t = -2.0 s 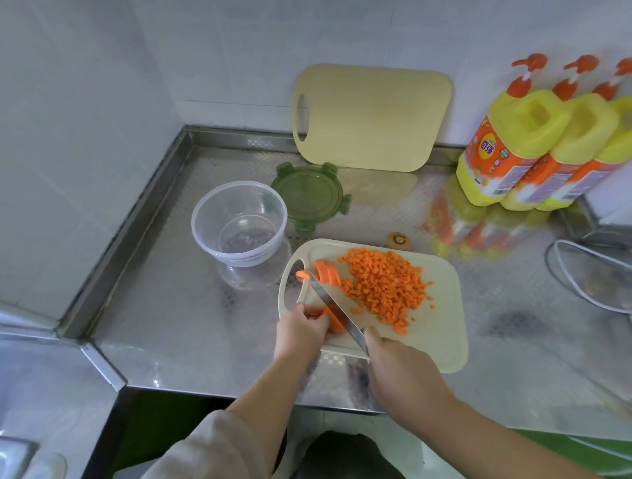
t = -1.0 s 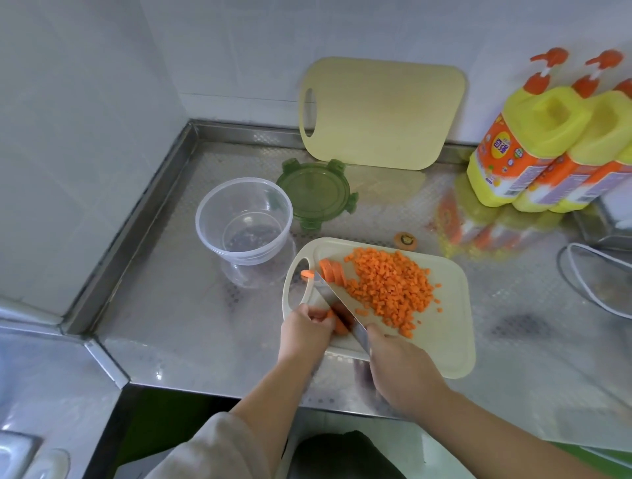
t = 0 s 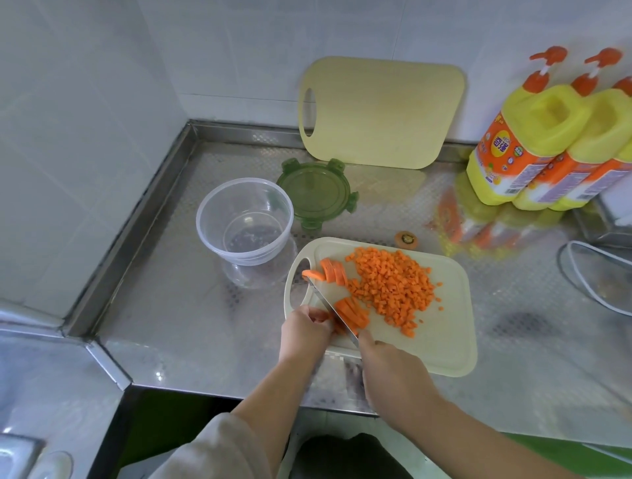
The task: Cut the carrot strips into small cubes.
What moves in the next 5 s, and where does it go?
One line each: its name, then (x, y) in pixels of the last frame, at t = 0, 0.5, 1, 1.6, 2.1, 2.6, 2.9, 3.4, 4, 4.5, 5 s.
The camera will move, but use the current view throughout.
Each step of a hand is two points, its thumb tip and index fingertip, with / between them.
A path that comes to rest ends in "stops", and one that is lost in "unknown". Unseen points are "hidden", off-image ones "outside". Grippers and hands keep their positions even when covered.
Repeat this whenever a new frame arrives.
steel kitchen knife with black handle: (341, 319) (348, 319) (354, 313) (395, 315) (410, 296) (402, 297) (391, 325) (370, 330) (372, 325) stops
bunch of carrot strips: (348, 315) (348, 316) (350, 317) (350, 317) (354, 318) (349, 321) (337, 318) (331, 321) (335, 310) (338, 313) (340, 315)
left hand: (331, 317)/(328, 316) (329, 318)/(330, 317) (305, 295)/(309, 292) (315, 266)/(337, 264) (339, 317)/(368, 290) (340, 325)/(351, 291) (340, 324)/(320, 294) (340, 330)/(319, 303) (348, 315)/(329, 302) (346, 313)/(329, 302) (346, 319)/(332, 301)
right hand: (359, 355)/(354, 329) (372, 343)/(367, 341) (397, 343)/(377, 311) (448, 359)/(428, 325) (453, 322)/(436, 303) (445, 321)/(424, 302) (420, 339)/(406, 320) (384, 363)/(389, 351) (391, 349)/(384, 333) (388, 348)/(380, 332) (380, 355)/(379, 343)

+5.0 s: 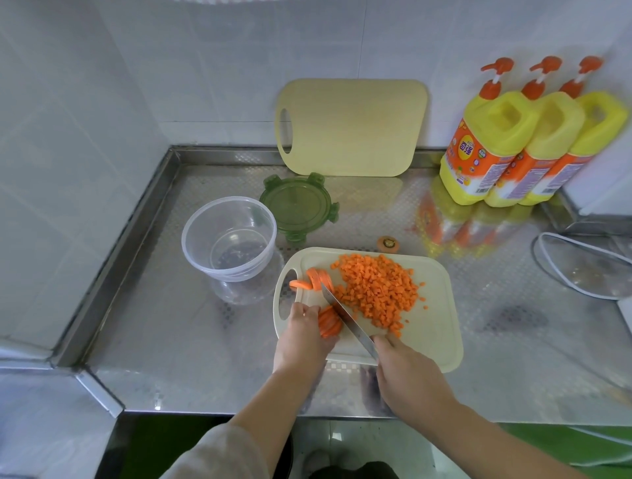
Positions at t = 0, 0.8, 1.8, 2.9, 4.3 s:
left hand: (335, 326)/(321, 309) (336, 321)/(324, 315) (336, 325)/(325, 310) (324, 325)/(323, 319) (323, 327)/(327, 322)
right hand: (368, 358)/(366, 345) (372, 358)/(362, 342) (374, 350)/(376, 352) (370, 347)/(372, 355) (371, 343)/(372, 347)

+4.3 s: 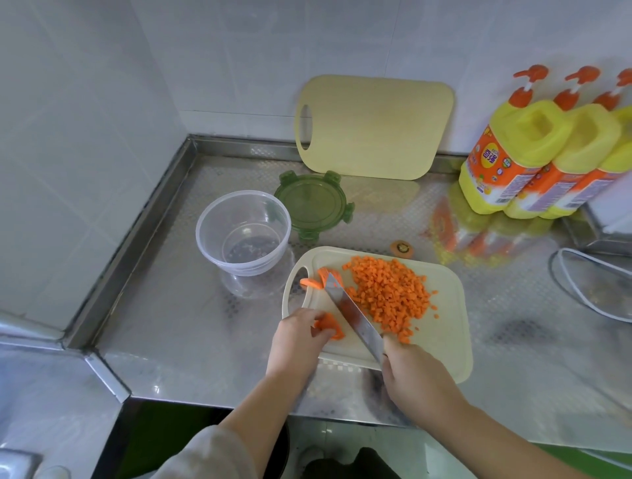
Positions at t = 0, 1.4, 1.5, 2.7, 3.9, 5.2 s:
steel kitchen knife with black handle: (359, 325) (346, 326) (344, 328) (356, 327) stops
right hand: (381, 350)/(382, 354) (366, 352)/(357, 328) (365, 357)/(355, 337) (377, 353)/(370, 342) (379, 352)/(373, 336) (379, 350)/(373, 345)

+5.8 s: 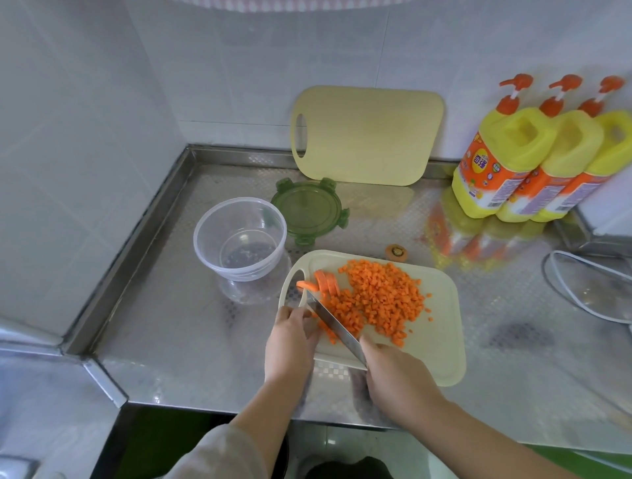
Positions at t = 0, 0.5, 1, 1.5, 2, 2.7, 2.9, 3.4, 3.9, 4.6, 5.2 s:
steel kitchen knife with black handle: (343, 333) (340, 330) (340, 329) (332, 328) (361, 325) (371, 326) (373, 325) (378, 326) (355, 330) (370, 317) (369, 315)
bunch of carrot strips: (324, 325) (322, 324) (323, 324) (327, 327) (343, 318) hidden hidden hidden hidden hidden hidden
stack of carrot slices: (327, 282) (327, 282) (327, 282) (327, 282) (327, 282) (335, 280) (337, 282) (341, 281) (340, 275) (340, 269) (350, 244)
left hand: (319, 321)/(312, 313) (312, 317)/(311, 320) (317, 318)/(316, 320) (312, 315)/(311, 317) (308, 303)/(311, 304) (326, 282)/(347, 276) (329, 277)/(347, 279) (324, 271)/(340, 271) (337, 269)/(340, 275) (341, 264)/(340, 276) (339, 248)/(336, 250)
right hand: (372, 361)/(360, 337) (360, 358)/(355, 342) (363, 358)/(355, 337) (363, 365)/(351, 341) (380, 345)/(373, 328) (395, 346)/(400, 350) (400, 344)/(402, 347) (408, 344)/(410, 347) (384, 345)/(389, 349) (396, 333)/(401, 337) (397, 332)/(405, 336)

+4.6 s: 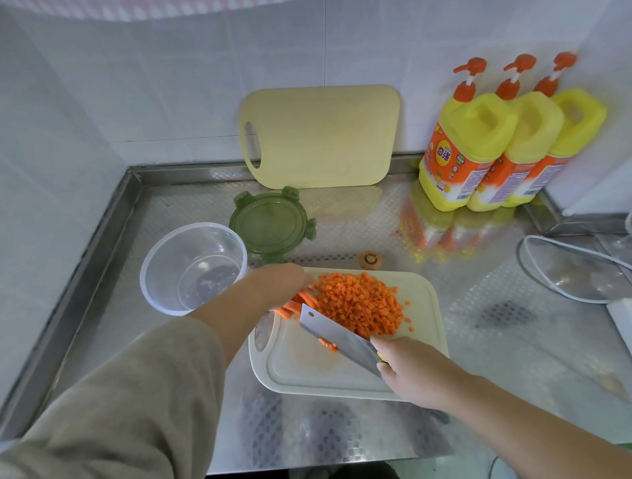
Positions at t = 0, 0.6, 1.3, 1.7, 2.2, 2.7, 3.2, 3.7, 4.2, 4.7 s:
steel kitchen knife with black handle: (347, 342) (345, 341) (353, 337) (355, 337) (368, 325) (394, 325) (392, 309) (352, 332) (386, 344) (394, 345)
stack of carrot slices: (306, 296) (313, 269) (307, 364) (301, 367) (310, 367) stops
left hand: (311, 284)/(311, 298) (306, 268)/(303, 270) (313, 351)/(302, 343) (313, 357)/(302, 328) (330, 356)/(309, 315) (362, 350)/(353, 298) (360, 352)/(357, 302) (291, 344)/(287, 331) (340, 322)/(353, 331) (353, 323)/(380, 329)
right hand: (376, 356)/(382, 359) (377, 355)/(385, 359) (380, 357)/(381, 363) (387, 359)/(393, 367) (399, 351)/(401, 356) (417, 345)/(414, 347) (415, 330)/(411, 332) (433, 383)/(399, 357) (465, 389)/(426, 366) (437, 358)/(407, 337)

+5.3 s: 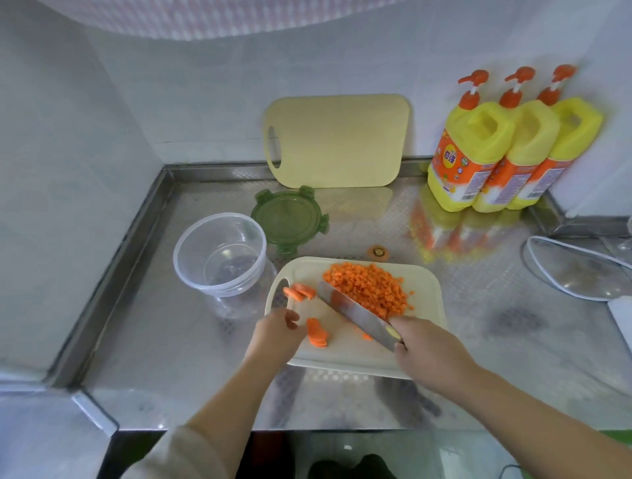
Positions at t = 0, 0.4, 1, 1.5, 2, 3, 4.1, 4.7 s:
steel kitchen knife with black handle: (363, 319) (343, 335) (338, 330) (336, 331) (332, 329) stops
left hand: (306, 325)/(300, 321) (316, 324)/(315, 329) (318, 322)/(316, 328) (316, 324)/(317, 323) (313, 327)/(310, 324) stops
right hand: (396, 333)/(393, 334) (368, 353)/(365, 356) (352, 380)/(347, 351) (353, 358)/(341, 331) (356, 356)/(342, 337) (352, 359)/(342, 341) (357, 362)/(345, 345) (354, 353)/(349, 346)

